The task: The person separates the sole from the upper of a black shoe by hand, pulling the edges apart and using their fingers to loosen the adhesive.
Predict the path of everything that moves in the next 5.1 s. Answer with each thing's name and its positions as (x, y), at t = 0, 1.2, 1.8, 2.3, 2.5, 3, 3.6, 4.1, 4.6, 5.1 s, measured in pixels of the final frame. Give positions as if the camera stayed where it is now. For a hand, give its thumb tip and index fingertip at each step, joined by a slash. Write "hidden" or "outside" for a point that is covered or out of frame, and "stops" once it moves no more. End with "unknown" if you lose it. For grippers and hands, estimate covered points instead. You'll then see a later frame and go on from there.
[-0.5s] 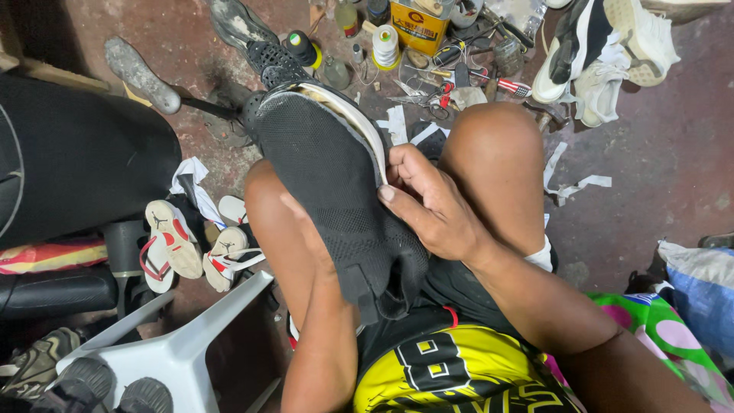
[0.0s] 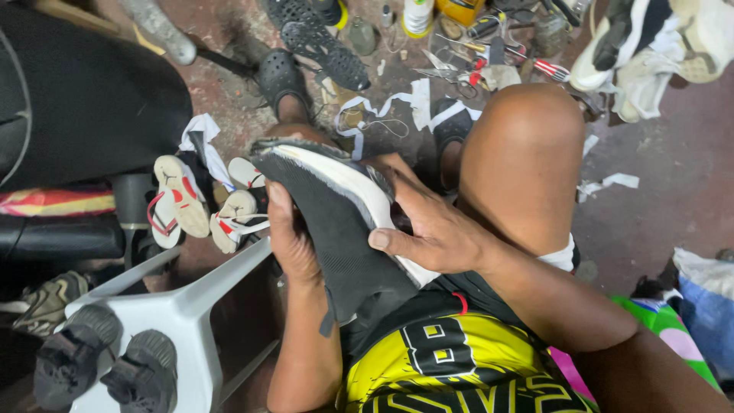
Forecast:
black knit shoe upper with green underside: (333, 235) (370, 155) (307, 160) (392, 174) (393, 161) (380, 164) (378, 187) (370, 198) (361, 207) (354, 211)
white shoe sole with yellowed inside: (367, 201) (398, 138) (430, 153) (447, 137) (451, 132) (431, 141) (429, 149) (418, 157) (408, 160) (396, 177)
left hand: (269, 182)/(293, 137) (401, 216)/(377, 199) (321, 212)/(328, 178) (389, 226)/(399, 207) (377, 203)/(344, 189) (344, 182)/(344, 181) (363, 190)/(351, 148) (342, 169)/(343, 135) (317, 172)/(329, 129) (317, 178)/(331, 142)
right hand: (374, 238)/(363, 166) (414, 158)/(425, 105) (422, 152)/(417, 122) (407, 189)/(418, 121) (399, 188)/(409, 126) (390, 186)/(400, 119) (402, 191)/(392, 141) (394, 191)/(382, 147) (391, 166)/(378, 145) (374, 186)/(369, 165)

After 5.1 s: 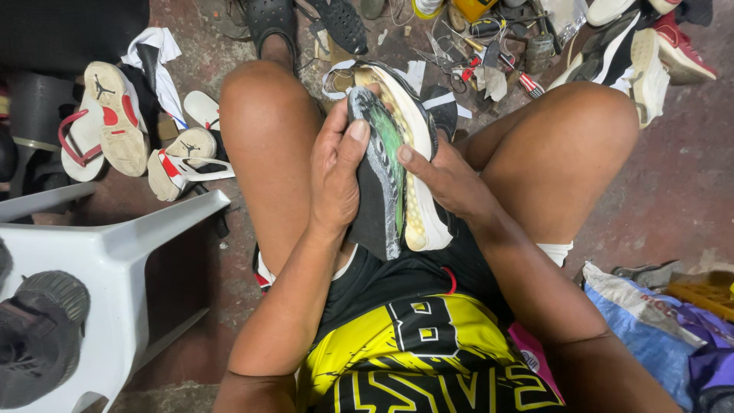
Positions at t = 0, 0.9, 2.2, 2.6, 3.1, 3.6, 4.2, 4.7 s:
black knit shoe upper with green underside: (376, 174) (353, 215) (345, 216) (359, 202) (370, 189) (331, 161) (335, 157) (327, 182)
white shoe sole with yellowed inside: (417, 149) (437, 137) (446, 165) (423, 151) (391, 131) stops
left hand: (362, 125)/(375, 91) (287, 150)/(338, 120) (284, 158)/(340, 126) (333, 145)/(351, 122) (365, 138)/(367, 115) (261, 108)/(304, 85) (245, 116)/(277, 96) (214, 120)/(256, 128)
right hand: (400, 152)/(389, 130) (490, 104)/(438, 91) (458, 149)/(457, 121) (361, 193)/(358, 171) (381, 172)/(384, 171) (424, 147)/(416, 134) (379, 208)/(384, 160) (396, 202)/(379, 172)

